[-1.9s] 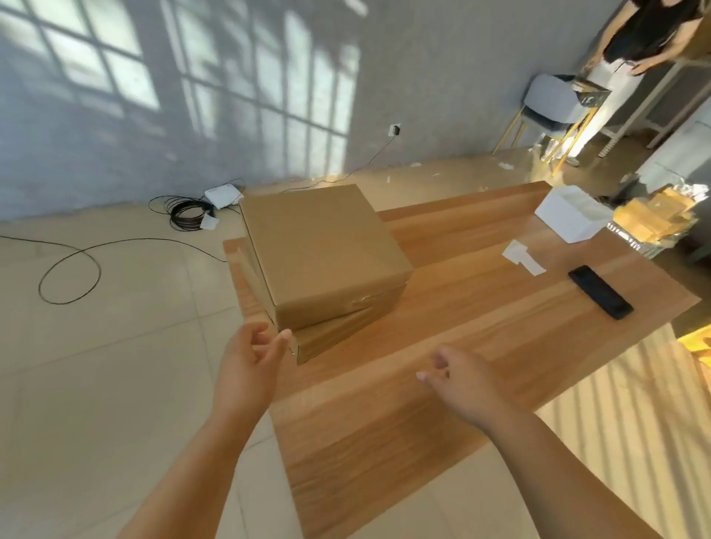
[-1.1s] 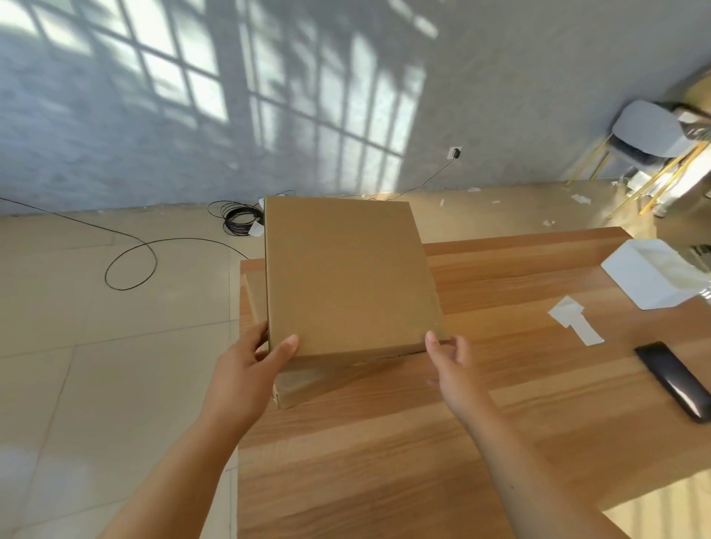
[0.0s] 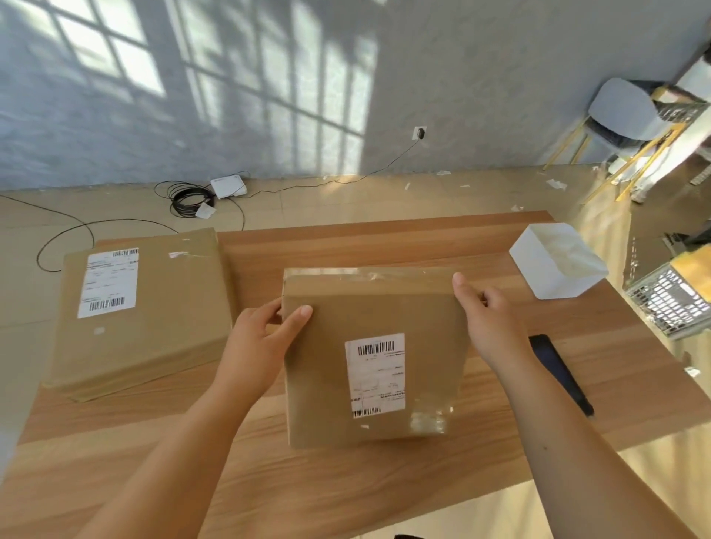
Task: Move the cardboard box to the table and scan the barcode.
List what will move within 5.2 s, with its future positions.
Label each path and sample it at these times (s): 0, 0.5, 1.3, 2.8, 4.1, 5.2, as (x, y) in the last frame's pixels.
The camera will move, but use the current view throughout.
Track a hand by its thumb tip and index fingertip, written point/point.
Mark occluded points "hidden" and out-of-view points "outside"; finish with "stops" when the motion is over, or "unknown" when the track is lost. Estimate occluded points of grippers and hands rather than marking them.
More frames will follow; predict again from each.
square cardboard box with central shipping label: (375, 356) (364, 368) (378, 317) (380, 360) stops
black handheld barcode scanner: (561, 372) (561, 372) (561, 372) (561, 372) (515, 348) (507, 401)
left hand: (308, 301)/(312, 304) (315, 363)/(298, 305) (345, 349)/(330, 319) (439, 375)/(426, 367) (376, 397)/(356, 370) (365, 398)/(344, 367)
right hand: (457, 271)/(470, 303) (400, 333)/(440, 284) (414, 355)/(443, 376) (516, 348)/(520, 343) (498, 371)/(519, 330) (527, 437)/(502, 374)

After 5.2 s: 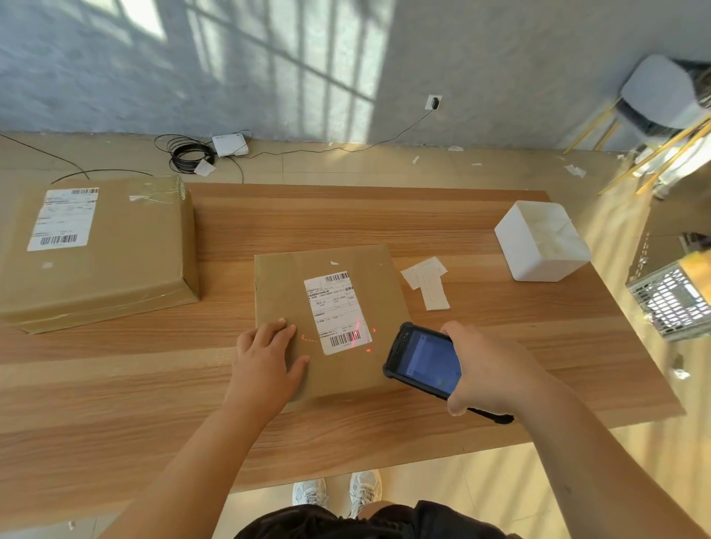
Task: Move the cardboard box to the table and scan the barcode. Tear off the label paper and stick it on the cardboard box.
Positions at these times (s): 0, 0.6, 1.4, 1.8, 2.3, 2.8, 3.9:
black handheld barcode scanner: (441, 370) (442, 348) (444, 347) (483, 334) (515, 347) (516, 336) (517, 334)
left hand: (306, 356)/(291, 325) (306, 357)/(290, 326) (308, 353)/(291, 321) (326, 342)/(314, 322) (367, 310)/(357, 293) (376, 295)/(363, 281) (384, 288)/(363, 286)
right hand: (451, 406)/(442, 343) (462, 365)/(443, 321) (469, 360)/(440, 315) (469, 368)/(490, 319) (488, 359)/(517, 343) (478, 313)/(510, 298) (442, 277)/(447, 280)

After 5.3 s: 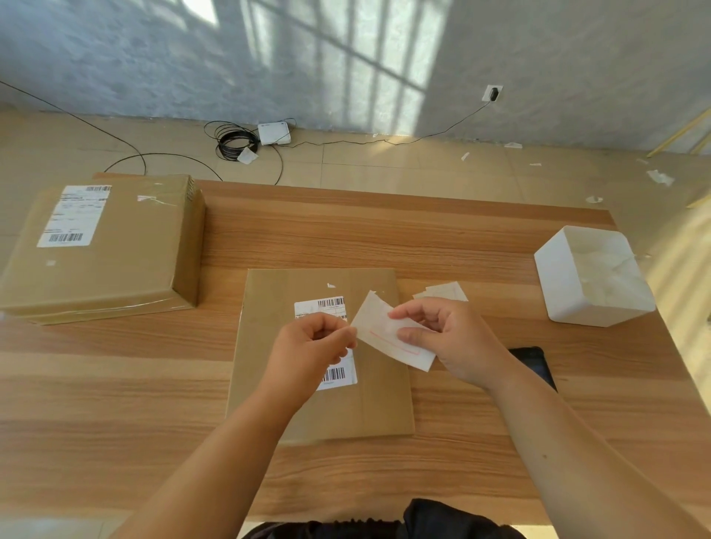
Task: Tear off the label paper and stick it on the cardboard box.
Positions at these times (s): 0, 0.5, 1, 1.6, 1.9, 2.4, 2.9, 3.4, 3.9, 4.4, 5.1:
white sticker label: (391, 331) (391, 336) (368, 361) (418, 353) (528, 364) (606, 343) (701, 336) (695, 323) (548, 337) (401, 381) (274, 411)
label backing paper: (391, 331) (392, 336) (368, 361) (376, 341) (378, 341) (511, 311) (628, 272) (616, 273) (616, 273) hidden hidden
left hand: (352, 332)/(354, 338) (347, 331)/(354, 339) (355, 336)/(358, 344) (345, 348)/(349, 355) (352, 335)/(360, 344) (518, 286)/(520, 272) (617, 272)/(622, 270) (678, 323)/(657, 343) (512, 336)/(523, 339) (375, 384)/(370, 367) (241, 404)/(228, 404)
right hand: (395, 333)/(388, 314) (393, 335)/(385, 317) (354, 342)/(351, 336) (450, 348)/(439, 347) (570, 377)/(563, 374) (629, 367)/(626, 358) outside (699, 365)/outside (591, 348)/(607, 326) (438, 363)/(439, 373) (306, 400)/(315, 413)

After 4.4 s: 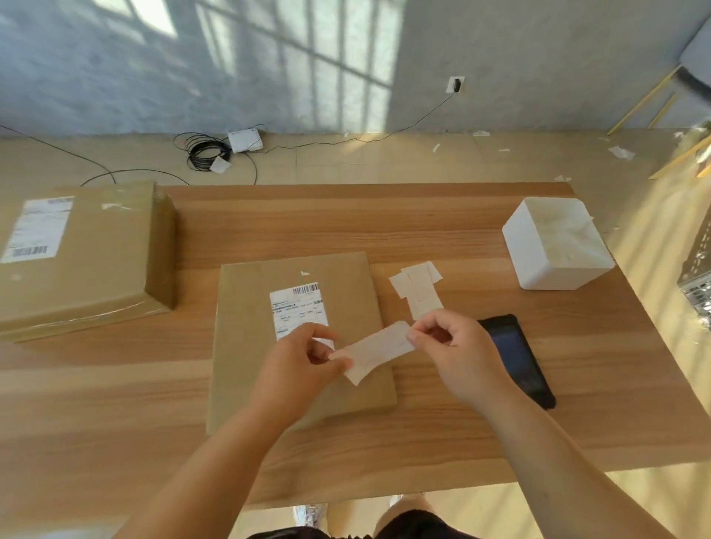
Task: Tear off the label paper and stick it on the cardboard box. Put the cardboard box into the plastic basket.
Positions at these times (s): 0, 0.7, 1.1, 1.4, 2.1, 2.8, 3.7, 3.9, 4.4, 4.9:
square cardboard box with central shipping label: (300, 337) (300, 337) (300, 337) (300, 337) (300, 337) (314, 347) outside outside outside outside
white sticker label: (374, 351) (265, 392) (262, 395) (263, 396) (265, 394) (278, 412) outside outside outside outside
left hand: (350, 358)/(344, 342) (221, 394)/(207, 394) (216, 400)/(208, 400) (216, 395)/(213, 390) (217, 395)/(219, 370) (238, 387)/(222, 366) outside outside unknown
right hand: (408, 330)/(409, 339) (286, 383)/(296, 394) (281, 386)/(293, 397) (286, 387)/(297, 394) (311, 389)/(317, 363) (370, 342)/(378, 344) outside outside outside outside

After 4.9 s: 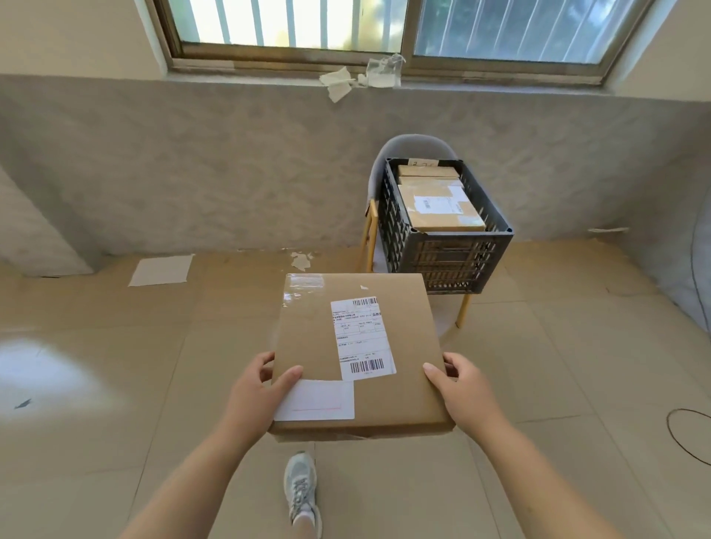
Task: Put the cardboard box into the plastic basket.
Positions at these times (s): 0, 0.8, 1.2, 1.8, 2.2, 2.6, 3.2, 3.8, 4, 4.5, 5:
square cardboard box with central shipping label: (358, 353) (372, 207) (390, 176) (418, 180) (429, 178) (432, 183) (439, 185) (439, 185) (439, 185) hidden hidden
white sticker label: (315, 400) (339, 220) (364, 176) (392, 162) (405, 154) (407, 157) (410, 156) (410, 156) hidden hidden hidden
left hand: (299, 367)/(286, 351) (332, 184)/(327, 183) (359, 149)/(361, 150) (386, 145)/(392, 139) (397, 139)/(404, 137) (399, 143)/(406, 144) (402, 144)/(407, 148) (361, 190)/(371, 195) (341, 219)/(353, 227) (346, 350)/(367, 359) outside
right hand: (425, 365)/(424, 361) (403, 212)/(412, 210) (406, 172)/(422, 172) (404, 173)/(433, 176) (405, 165)/(424, 169) (406, 162)/(424, 164) (406, 158)/(419, 167) (326, 211)/(338, 230) (285, 248)/(294, 270) (240, 415)/(240, 460) outside

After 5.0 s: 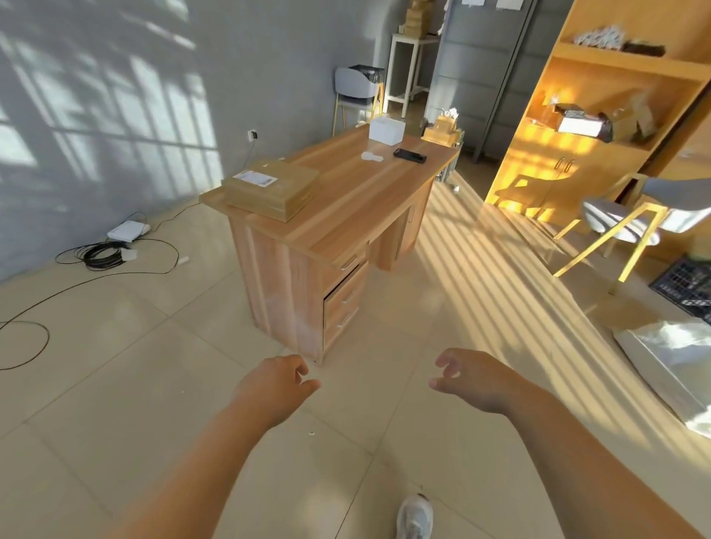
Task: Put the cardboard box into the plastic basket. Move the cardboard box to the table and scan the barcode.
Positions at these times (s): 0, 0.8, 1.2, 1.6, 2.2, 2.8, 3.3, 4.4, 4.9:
taped cardboard box with corner shipping label: (270, 187) (270, 187) (270, 187) (275, 182) (317, 175) (364, 163) stops
black handheld barcode scanner: (409, 156) (409, 156) (409, 156) (409, 156) (409, 156) (409, 156) (409, 156) (406, 155) (392, 139)
left hand: (320, 377)/(308, 368) (339, 237)/(332, 242) (298, 187)/(284, 194) (286, 185)/(261, 186) (323, 177)/(304, 180) (373, 168)/(356, 169) (380, 156)/(372, 158) (383, 149)/(379, 151) (367, 169)/(350, 167)
right hand: (428, 379)/(435, 365) (393, 216)/(393, 214) (348, 180)/(347, 180) (342, 178)/(343, 179) (356, 160)/(356, 160) (386, 155)/(384, 153) (393, 152)/(392, 154) (401, 157)/(406, 155) (397, 145)/(391, 135)

